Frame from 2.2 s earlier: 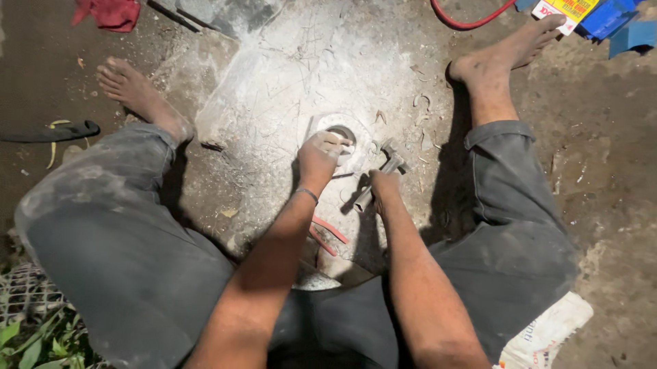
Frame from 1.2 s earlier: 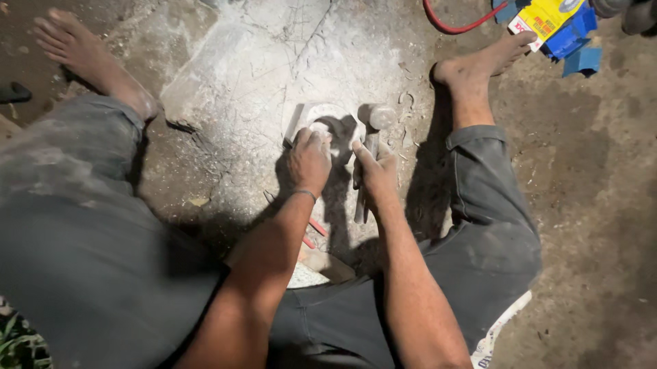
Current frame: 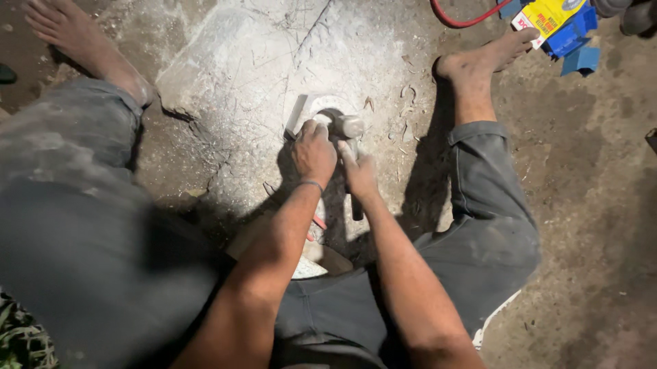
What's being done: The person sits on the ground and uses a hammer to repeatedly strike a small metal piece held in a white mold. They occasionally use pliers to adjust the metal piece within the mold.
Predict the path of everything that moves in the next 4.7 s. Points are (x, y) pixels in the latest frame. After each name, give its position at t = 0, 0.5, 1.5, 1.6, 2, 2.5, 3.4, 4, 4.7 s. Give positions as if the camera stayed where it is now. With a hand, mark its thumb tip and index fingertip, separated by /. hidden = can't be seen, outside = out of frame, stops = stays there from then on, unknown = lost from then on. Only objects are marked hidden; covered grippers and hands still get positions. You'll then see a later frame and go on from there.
metal hammer: (350, 144) (376, 125) (369, 138) (350, 147) (350, 146) (379, 160) (399, 144) (412, 131) (395, 135)
small copper-colored metal piece: hidden hidden hidden hidden hidden (329, 131) (355, 125) stops
left hand: (324, 135)/(324, 131) (322, 132)/(323, 133) (325, 134)/(326, 132) (325, 134)/(326, 131) (325, 135)/(325, 133) (332, 133)/(326, 132) (349, 126)/(347, 123) stops
right hand: (346, 144)/(345, 157) (361, 140)/(355, 156) (357, 142)/(349, 159) (346, 145)/(343, 159) (350, 147)/(344, 163) (368, 158)/(362, 173) (377, 145)/(371, 157) (381, 144)/(377, 152) (373, 140)/(368, 151)

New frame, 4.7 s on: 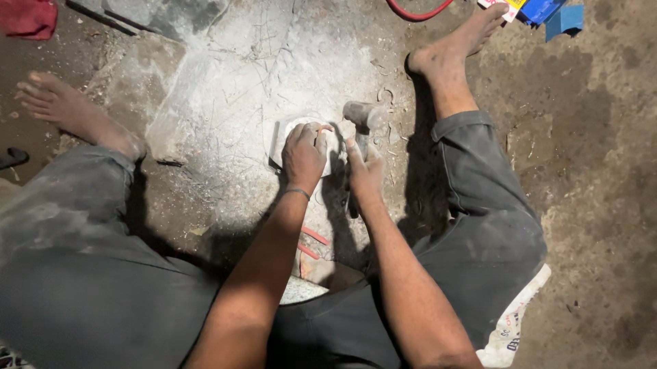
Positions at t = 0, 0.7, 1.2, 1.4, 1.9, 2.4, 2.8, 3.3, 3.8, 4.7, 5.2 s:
metal hammer: (362, 133) (368, 125) (378, 127) (340, 146) (337, 149) (366, 157) (359, 169) (360, 215) stops
small copper-colored metal piece: (325, 128) (321, 129) hidden hidden hidden (329, 126) (335, 128) (343, 132) hidden hidden (303, 153)
left hand: (323, 132)/(319, 128) (321, 133)/(319, 129) (320, 132)/(317, 125) (317, 135)/(316, 114) (318, 135)/(310, 109) (338, 137)/(321, 127) (334, 136)/(329, 136) (335, 141)/(332, 131) (231, 80)/(219, 67) (238, 104)/(230, 85) (244, 117)/(236, 100)
right hand: (349, 141)/(348, 153) (352, 143)/(352, 153) (356, 145)/(357, 156) (331, 151)/(340, 151) (329, 155)/(336, 159) (356, 153)/(353, 163) (350, 170)/(365, 176) (349, 140)/(349, 130) (314, 161)/(321, 155) (318, 175)/(315, 158) (309, 161)/(310, 156)

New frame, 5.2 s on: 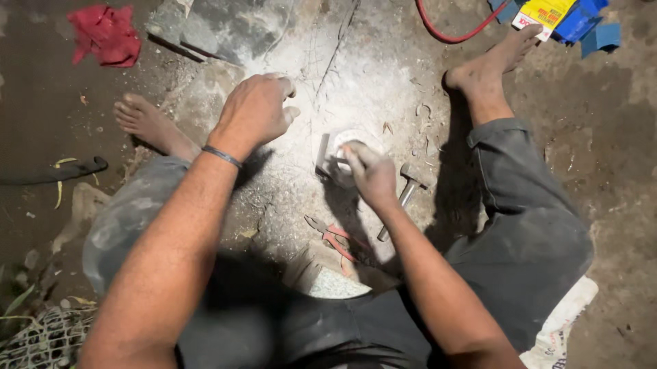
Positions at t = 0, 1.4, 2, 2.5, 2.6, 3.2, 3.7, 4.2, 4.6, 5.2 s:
red-handled pliers: (333, 236) (321, 228) (349, 177) (353, 162) (351, 164) (354, 169) (334, 179) (337, 191) (353, 169) (347, 174)
small copper-colored metal piece: (344, 150) (329, 123) (320, 118) (321, 120) (321, 121) (324, 126) (316, 115) (308, 103) (301, 94) (312, 104)
left hand: (298, 113)/(292, 100) (324, 123)/(327, 117) (318, 124)/(317, 120) (317, 126)/(316, 120) (317, 127)/(316, 120) (317, 132)/(316, 123) (301, 115)/(313, 107) (301, 111)/(308, 107) (304, 101)/(305, 106) (311, 108)/(318, 109)
right hand: (349, 156)/(350, 153) (324, 241)/(329, 236) (345, 212)/(347, 221) (347, 193)/(355, 186) (345, 194)/(354, 185) (350, 197)/(357, 179) (328, 213)/(337, 228) (332, 226)/(341, 241) (340, 203)/(342, 212) (336, 209)/(343, 201)

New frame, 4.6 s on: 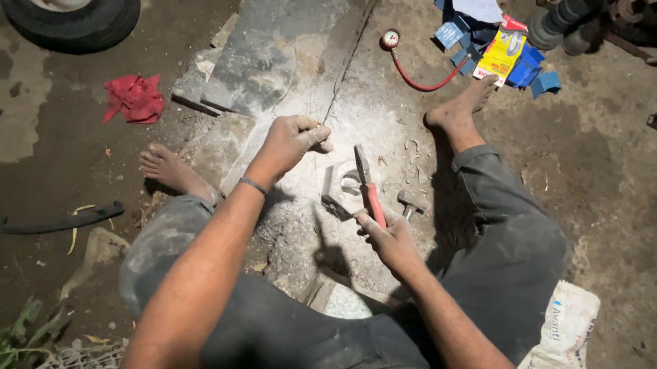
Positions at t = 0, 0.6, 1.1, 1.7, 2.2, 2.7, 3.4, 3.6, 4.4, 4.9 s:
red-handled pliers: (369, 188) (364, 191) (368, 185) (364, 186) (351, 195) (348, 186) (323, 141) (322, 246) (355, 199) (370, 159)
small copper-colored metal piece: (322, 127) (333, 134) (341, 146) (334, 149) (328, 135) (326, 123) (287, 65) (288, 69) (293, 85) (330, 116)
left hand: (325, 132)/(325, 136) (333, 136)/(337, 138) (339, 141)/(344, 143) (337, 142)/(337, 142) (333, 140)/(333, 139) (334, 131)/(335, 142) (296, 66)/(291, 88) (277, 45)/(277, 63) (291, 73)/(296, 84) (329, 123)/(331, 126)
right hand: (360, 218)/(361, 227) (359, 221)/(363, 215) (372, 219)/(374, 191) (375, 217)/(377, 192) (348, 225)/(354, 238) (339, 220)/(345, 237) (312, 178)/(323, 188) (312, 245)/(318, 240) (350, 229)/(357, 235) (367, 190)/(371, 170)

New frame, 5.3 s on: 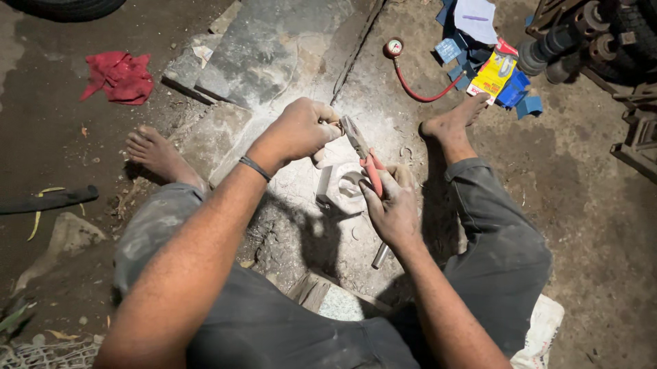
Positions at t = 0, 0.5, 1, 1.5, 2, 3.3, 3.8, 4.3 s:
metal hammer: (383, 249) (383, 249) (383, 249) (383, 249) (380, 213) (388, 134) (369, 154) (371, 154)
red-handled pliers: (365, 159) (356, 169) (326, 254) (326, 252) (338, 265) stops
small copper-colored metal piece: (338, 123) (313, 113) (288, 103) (262, 93) (308, 130) hidden hidden hidden
left hand: (335, 132)/(342, 131) (321, 144)/(342, 135) (215, 78)/(218, 76) (282, 102)/(285, 95) (313, 134)/(315, 131) (339, 184)/(335, 183) stops
right hand: (364, 188)/(372, 165) (365, 199)/(369, 178) (344, 244)/(346, 231) (335, 260)/(340, 252) (370, 228)/(377, 235) (362, 183)/(363, 182) (354, 186)/(356, 188) (354, 185)/(360, 187)

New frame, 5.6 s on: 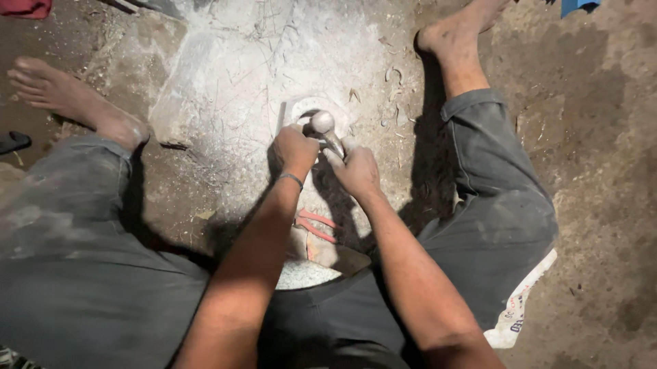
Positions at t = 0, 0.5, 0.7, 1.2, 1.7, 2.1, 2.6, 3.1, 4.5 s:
metal hammer: (331, 136) (328, 139) (331, 137) (338, 138) (346, 147) (351, 191) stops
small copper-colored metal piece: hidden hidden hidden hidden (313, 129) (334, 156) (329, 147) (325, 140) (332, 138)
left hand: (310, 135)/(308, 132) (314, 135)/(309, 133) (311, 137)/(309, 135) (309, 134)/(309, 133) (315, 131)/(306, 136) (325, 152)/(331, 154) (266, 118)/(270, 107) (229, 103)/(221, 79) (323, 143)/(328, 133)
right hand: (326, 151)/(335, 144) (329, 157)/(341, 152) (327, 152)/(338, 149) (331, 149)/(340, 140) (341, 162)/(347, 160) (360, 161)/(363, 149) (344, 154)/(346, 145) (329, 152)/(331, 148) (335, 149)/(338, 138)

